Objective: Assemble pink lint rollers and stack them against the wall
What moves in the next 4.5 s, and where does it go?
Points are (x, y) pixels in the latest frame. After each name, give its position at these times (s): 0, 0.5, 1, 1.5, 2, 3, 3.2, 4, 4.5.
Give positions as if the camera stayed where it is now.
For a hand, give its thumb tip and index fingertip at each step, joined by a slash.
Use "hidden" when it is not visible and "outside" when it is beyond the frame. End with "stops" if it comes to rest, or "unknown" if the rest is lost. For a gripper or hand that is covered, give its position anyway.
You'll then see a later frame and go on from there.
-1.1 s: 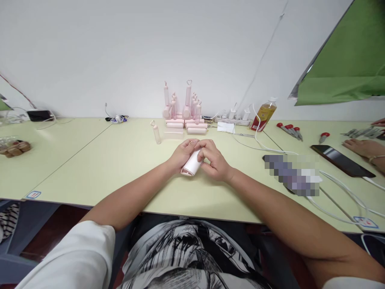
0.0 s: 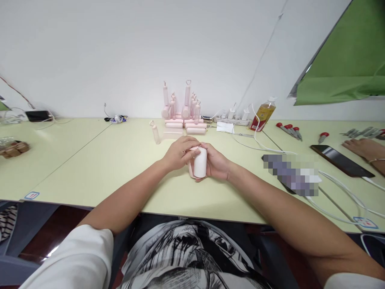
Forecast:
white adhesive roll: (200, 162) (202, 161) (199, 160) (190, 168) (199, 154) (203, 150) (205, 149) hidden hidden
pink roller head frame: (192, 166) (196, 168) (196, 169) (187, 176) (194, 161) (199, 160) (202, 159) (199, 151) hidden
translucent pink roller handle: (155, 132) (155, 132) (155, 132) (155, 132) (155, 132) (155, 132) (156, 129) (188, 144) (208, 147)
left hand: (200, 150)/(204, 149) (198, 143)/(197, 148) (197, 146)/(192, 151) (178, 125)/(178, 136) (198, 152)/(199, 145) (163, 128)/(150, 112) (160, 131)/(156, 118) (196, 141)/(187, 139) (191, 136)/(197, 144)
right hand: (200, 142)/(189, 155) (195, 148)/(195, 144) (199, 167)/(191, 149) (196, 180)/(182, 158) (197, 165)/(192, 140) (200, 157)/(201, 140) (202, 155)/(203, 140) (198, 158)/(201, 159) (204, 151)/(202, 143)

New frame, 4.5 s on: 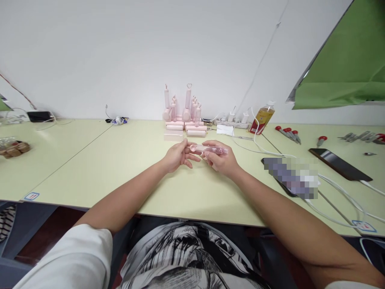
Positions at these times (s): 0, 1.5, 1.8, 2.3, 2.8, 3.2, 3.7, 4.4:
white adhesive roll: hidden hidden hidden hidden (210, 152) (218, 143) (217, 144) (216, 145)
pink roller head frame: hidden hidden hidden hidden (208, 159) (211, 146) (210, 146) (208, 148)
translucent pink roller handle: (208, 149) (207, 155) (206, 155) (203, 153) (194, 148) (195, 152) stops
left hand: (191, 139)/(197, 146) (199, 157)/(193, 168) (198, 159)/(192, 165) (202, 158)/(201, 153) (191, 156)/(189, 153) (193, 155)/(192, 154) (193, 157)/(191, 154) (193, 158)/(191, 153)
right hand: (205, 153)/(203, 146) (214, 152)/(206, 151) (212, 149)/(205, 150) (203, 147)/(200, 150) (207, 160)/(209, 146) (213, 146)/(212, 139) (213, 146)/(212, 139) (210, 149)/(211, 140)

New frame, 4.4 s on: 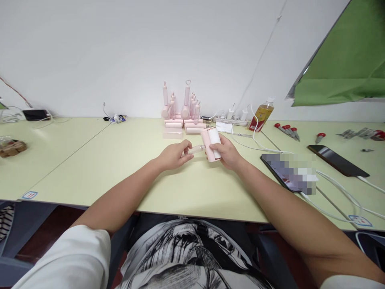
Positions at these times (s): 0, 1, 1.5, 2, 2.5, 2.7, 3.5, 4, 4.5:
white adhesive roll: (215, 143) (207, 121) (195, 144) (195, 143) hidden hidden hidden hidden hidden
pink roller head frame: (208, 145) (205, 129) (200, 150) (201, 150) (207, 141) (195, 142) (174, 127) stops
translucent pink roller handle: (196, 149) (199, 145) (212, 167) (214, 168) (219, 156) (205, 134) (173, 113) stops
clear roller cover: (172, 135) (172, 135) (175, 134) (193, 139) (203, 140) (196, 145) (174, 131) stops
left hand: (192, 156)/(191, 151) (208, 154)/(206, 143) (175, 139)/(172, 128) (192, 144)/(191, 144) (200, 157)/(205, 139) (187, 148)/(191, 134) (174, 136)/(160, 123) (178, 150)/(171, 144) (181, 149)/(173, 144)
right hand: (209, 146)/(210, 138) (206, 143)/(200, 142) (198, 155)/(199, 159) (198, 156)/(199, 160) (208, 141)/(202, 151) (210, 138)/(199, 150) (208, 146)/(206, 145) (208, 147)/(211, 141) (213, 142)/(219, 135)

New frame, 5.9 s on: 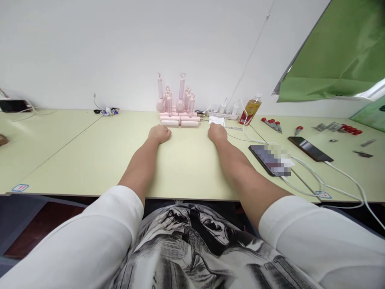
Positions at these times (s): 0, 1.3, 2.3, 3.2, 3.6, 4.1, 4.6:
pink lint roller with handle: (181, 95) (181, 95) (179, 93) (217, 125) (220, 127) (188, 144) (184, 155)
clear roller cover: hidden hidden (173, 106) (183, 126) (193, 132) stops
white adhesive roll: hidden hidden hidden (204, 126) (206, 128) (184, 130) (186, 139)
left hand: (169, 131)/(166, 134) (168, 129)/(167, 135) (179, 138)/(177, 142) (191, 127)/(184, 126) (195, 136)/(194, 125) (183, 135)/(184, 133) (185, 141)/(184, 139)
right hand: (211, 130)/(211, 129) (207, 127)/(207, 130) (186, 71)/(183, 72) (217, 120)/(218, 124) (220, 121)/(222, 125) (202, 132)/(201, 129) (194, 144)/(199, 139)

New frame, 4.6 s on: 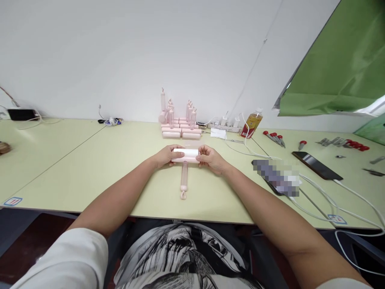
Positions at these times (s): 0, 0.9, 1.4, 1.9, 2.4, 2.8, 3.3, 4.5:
pink lint roller with handle: (185, 169) (193, 172) (193, 176) stops
left hand: (186, 155)/(185, 152) (194, 151)/(187, 160) (188, 159)/(188, 148) (187, 157)/(181, 146) (182, 156)/(181, 150) (179, 157)/(180, 153) (179, 156)/(180, 153) (178, 159)/(177, 155)

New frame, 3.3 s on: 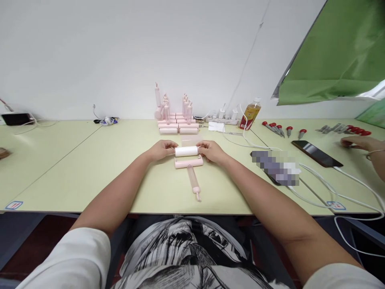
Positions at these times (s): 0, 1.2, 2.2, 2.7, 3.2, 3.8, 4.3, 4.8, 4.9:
white adhesive roll: (186, 151) (187, 149) (212, 136) (214, 136) (207, 136) stops
pink round end cap: (174, 152) (175, 150) (185, 151) (188, 152) stops
left hand: (176, 152)/(178, 149) (176, 154)/(175, 151) (184, 155)/(189, 153) (186, 154)/(189, 154) stops
right hand: (198, 151)/(195, 148) (199, 149)/(200, 152) (214, 136)/(210, 129) (213, 135)/(212, 128) (209, 138)/(209, 127) (206, 153)/(196, 145) stops

